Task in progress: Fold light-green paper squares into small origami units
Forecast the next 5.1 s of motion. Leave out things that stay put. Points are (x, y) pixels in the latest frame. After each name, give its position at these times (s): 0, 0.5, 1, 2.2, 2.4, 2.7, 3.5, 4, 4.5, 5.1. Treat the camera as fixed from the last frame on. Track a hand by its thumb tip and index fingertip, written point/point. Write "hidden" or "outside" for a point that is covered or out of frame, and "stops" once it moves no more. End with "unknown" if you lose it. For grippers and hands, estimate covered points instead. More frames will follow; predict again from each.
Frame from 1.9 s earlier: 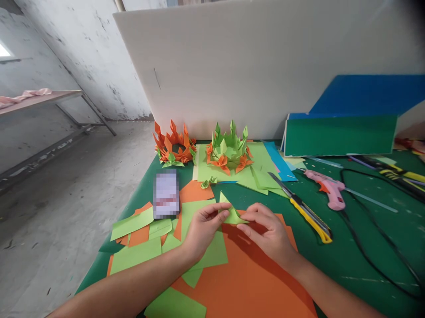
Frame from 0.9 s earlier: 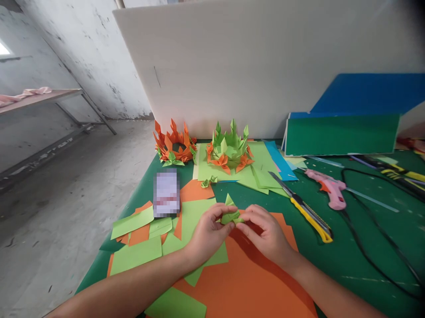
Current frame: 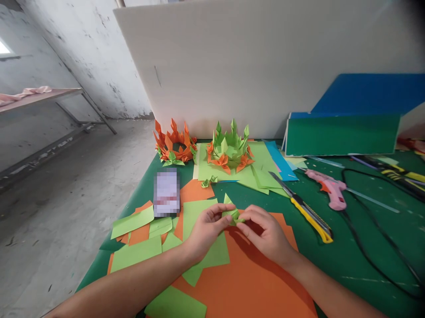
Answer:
left hand: (236, 216)/(235, 209) (234, 224)/(236, 210) (236, 223)/(238, 211) (237, 224)/(240, 212) (236, 223)/(236, 209) (236, 224)/(237, 211) (238, 224)/(237, 211) (236, 224)/(241, 214) (234, 221)/(241, 219) (241, 227)/(245, 216)
right hand: (240, 223)/(239, 227) (239, 223)/(239, 228) (239, 221)/(243, 228) (238, 220)/(245, 228) (237, 223)/(240, 226) (237, 222)/(243, 231) (237, 221)/(242, 230) (236, 221)/(246, 226) (238, 219)/(242, 219) (241, 217)/(250, 227)

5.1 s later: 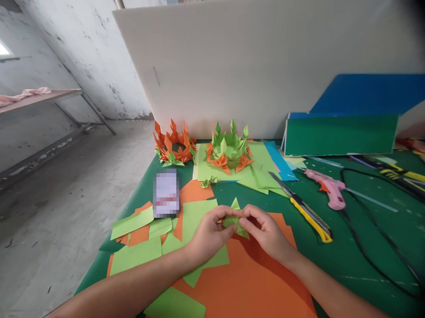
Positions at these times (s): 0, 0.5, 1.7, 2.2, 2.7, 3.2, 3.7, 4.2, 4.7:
light-green folded origami paper: (235, 219) (235, 216) (237, 217) (236, 216) (235, 213) (241, 212) (236, 214) (237, 216) (239, 218)
left hand: (241, 227)/(245, 217) (239, 225)/(243, 212) (239, 220)/(238, 209) (239, 219)/(238, 207) (235, 216)/(232, 209) (233, 213)/(227, 214) (235, 213)/(233, 210) (237, 214)/(234, 211) (236, 219)/(242, 219)
right hand: (240, 217)/(249, 228) (237, 222)/(246, 228) (237, 224)/(248, 233) (238, 228)/(237, 230) (245, 218)/(236, 223) (249, 215)/(250, 221) (241, 225)/(235, 217) (248, 211)/(244, 207) (250, 220)/(246, 215)

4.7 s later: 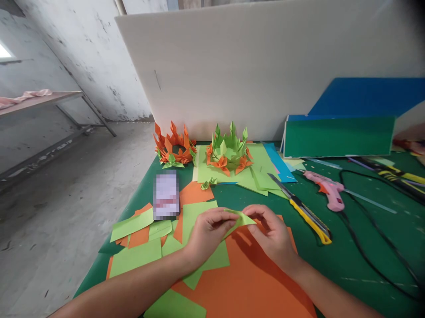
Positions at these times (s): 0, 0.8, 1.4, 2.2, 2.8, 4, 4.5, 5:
light-green folded origami paper: (238, 220) (240, 222) (236, 223) (228, 218) (231, 217) (233, 221) (234, 224) (238, 220)
left hand: (236, 221)/(242, 221) (240, 222)/(244, 220) (242, 225)/(239, 216) (237, 220)/(232, 210) (238, 222)/(235, 210) (239, 225)/(236, 215) (241, 224)/(234, 226) (240, 220)/(231, 223)
right hand: (250, 221)/(245, 217) (251, 221)/(244, 219) (248, 220)/(240, 221) (245, 224)/(229, 210) (244, 220)/(238, 216) (239, 222)/(244, 223) (242, 222)/(250, 229) (242, 221)/(244, 219)

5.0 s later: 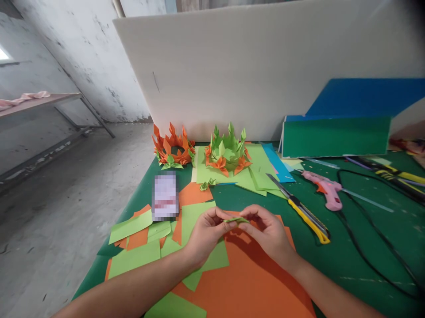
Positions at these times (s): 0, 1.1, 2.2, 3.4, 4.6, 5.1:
light-green folded origami paper: (236, 221) (237, 228) (235, 223) (232, 214) stops
left hand: (238, 221)/(230, 224) (240, 223)/(236, 221) (234, 219)/(231, 224) (230, 212)/(229, 208) stops
right hand: (240, 222)/(242, 220) (240, 222)/(249, 230) (236, 224)/(240, 226) (240, 224)/(242, 223) (240, 225)/(241, 219) (239, 225)/(241, 227)

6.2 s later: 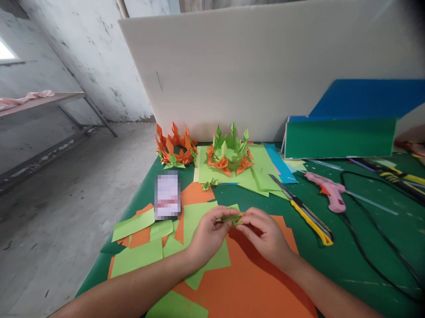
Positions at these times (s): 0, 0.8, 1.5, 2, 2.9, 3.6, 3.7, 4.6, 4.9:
light-green folded origami paper: (232, 216) (233, 217) (233, 218) (233, 218) (234, 217) (235, 220) (235, 220) (237, 221) (238, 224)
left hand: (233, 221)/(241, 215) (241, 222)/(237, 211) (242, 225)/(240, 215) (236, 226)/(242, 217) (236, 222)/(242, 218) (240, 223)/(242, 219) (242, 222)/(241, 217) (237, 222)/(241, 217) (243, 225)/(244, 220)
right hand: (240, 224)/(239, 230) (238, 221)/(242, 228) (239, 222)/(245, 231) (240, 224)/(241, 232) (239, 221)/(248, 232) (239, 221)/(250, 232) (239, 221)/(254, 235) (240, 223)/(250, 237) (244, 220)/(248, 240)

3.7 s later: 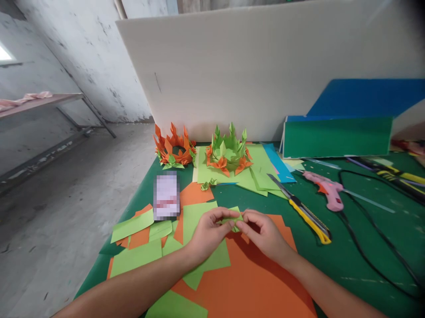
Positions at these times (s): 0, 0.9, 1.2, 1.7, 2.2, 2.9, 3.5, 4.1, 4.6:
left hand: (240, 222)/(240, 216) (235, 222)/(239, 216) (241, 224)/(242, 220) (244, 225)/(240, 211) (234, 217)/(236, 213) (232, 215)/(238, 218) (237, 224)/(233, 219) (238, 221)/(231, 219) (237, 217)/(225, 215)
right hand: (237, 221)/(252, 235) (238, 223)/(248, 236) (242, 219)/(246, 239) (241, 218)/(255, 236) (239, 224)/(237, 209) (241, 221)/(240, 217) (242, 218)/(244, 225) (240, 219)/(245, 223) (242, 219)/(248, 221)

